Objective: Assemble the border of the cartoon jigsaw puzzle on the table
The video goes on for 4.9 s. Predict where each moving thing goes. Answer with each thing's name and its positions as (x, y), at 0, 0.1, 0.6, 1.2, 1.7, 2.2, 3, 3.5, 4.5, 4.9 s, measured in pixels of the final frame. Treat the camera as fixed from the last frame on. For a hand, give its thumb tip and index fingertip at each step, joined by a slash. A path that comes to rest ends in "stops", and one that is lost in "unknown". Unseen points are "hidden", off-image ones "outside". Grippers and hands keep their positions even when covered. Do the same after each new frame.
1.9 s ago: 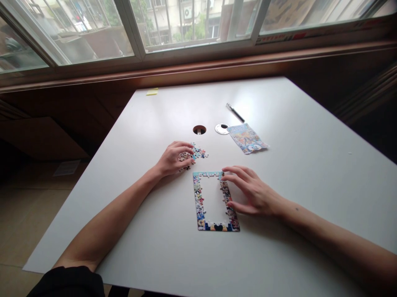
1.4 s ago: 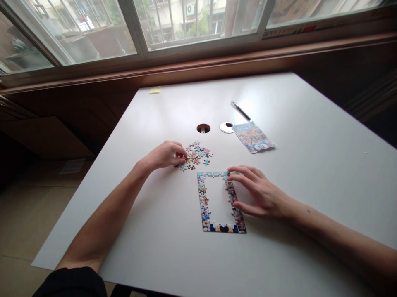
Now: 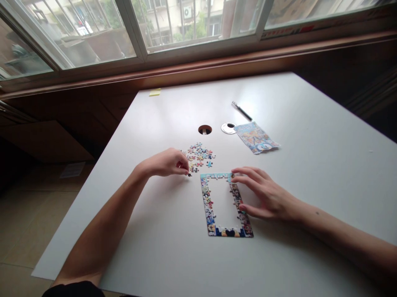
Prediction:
left hand: (188, 173)/(187, 176) (191, 177)/(189, 180) (187, 157)/(187, 159) (185, 155)/(187, 157) (192, 161)/(200, 161) (182, 152)/(189, 149) (179, 145)/(189, 143) (177, 149)/(185, 148) (188, 156)/(198, 151) (183, 151)/(193, 146)

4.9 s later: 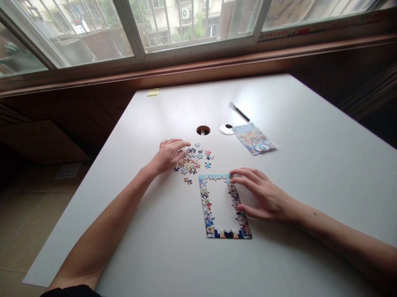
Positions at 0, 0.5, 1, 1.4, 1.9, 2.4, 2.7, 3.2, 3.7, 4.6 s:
left hand: (182, 152)/(192, 147) (181, 153)/(192, 149) (176, 168)/(180, 155) (169, 159)/(174, 153) (178, 161)/(180, 153) (184, 159)/(184, 153) (181, 165)/(184, 152) (177, 153)/(178, 150) (174, 152)/(181, 148) (183, 156)/(188, 161)

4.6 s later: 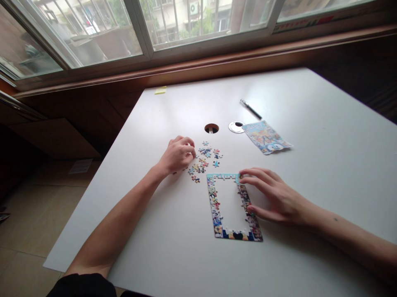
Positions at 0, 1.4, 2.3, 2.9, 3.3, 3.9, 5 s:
reddish jigsaw piece: (195, 179) (195, 179) (195, 179) (196, 175) (196, 171) stops
left hand: (190, 154)/(195, 159) (203, 164)/(215, 157) (193, 163)/(199, 169) (193, 169)/(205, 160) (194, 168)/(200, 149) (191, 155)/(192, 157) (182, 170)/(177, 168)

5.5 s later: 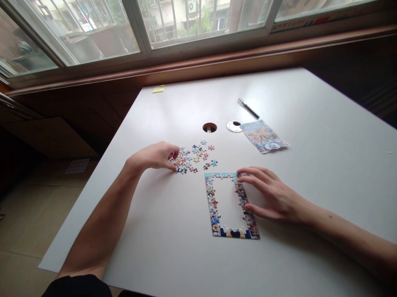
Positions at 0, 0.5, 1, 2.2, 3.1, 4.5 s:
left hand: (175, 168)/(172, 161) (171, 158)/(170, 155) (185, 150)/(185, 153) (210, 169)/(215, 153) (187, 150)/(193, 146) (177, 149)/(181, 150)

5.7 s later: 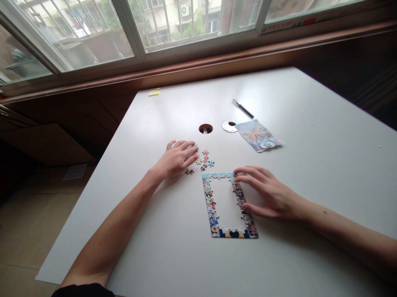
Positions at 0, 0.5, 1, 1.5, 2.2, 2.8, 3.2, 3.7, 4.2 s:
pile of loose jigsaw pieces: (196, 160) (196, 160) (196, 160) (195, 160) (192, 161) (192, 161) (191, 161) stops
light blue jigsaw piece: hidden hidden hidden hidden hidden hidden hidden (206, 155) (211, 175)
left hand: (197, 156)/(200, 151) (195, 155)/(200, 152) (194, 156)/(200, 152) (192, 152)/(197, 152) (186, 150)/(188, 149) (184, 151)/(187, 152) (187, 151)/(186, 152) (205, 157)/(206, 154) (209, 177)/(204, 172)
right hand: (246, 203)/(235, 183) (245, 202)/(235, 182) (245, 202)/(235, 183) (245, 202)/(235, 183) (245, 201)/(236, 183) (245, 201)/(236, 183) (245, 202)/(236, 184) (245, 199)/(237, 181) (217, 177)/(218, 173)

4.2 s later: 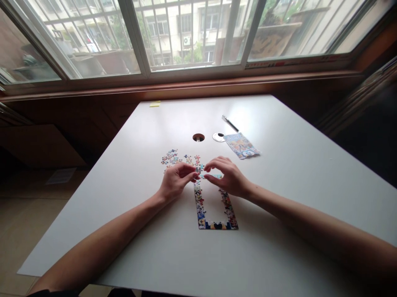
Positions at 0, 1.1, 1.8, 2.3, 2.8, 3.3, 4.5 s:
left hand: (199, 174)/(195, 171) (200, 177)/(201, 175) (204, 183)/(202, 174) (205, 185)/(200, 178) (190, 176)/(194, 177) (196, 181)/(199, 181) (196, 182)/(201, 181)
right hand: (206, 175)/(207, 172) (209, 175)/(208, 176) (209, 177)/(208, 176) (206, 180)/(207, 177) (209, 181)/(209, 178) (207, 182)/(207, 179) (209, 179)/(206, 181)

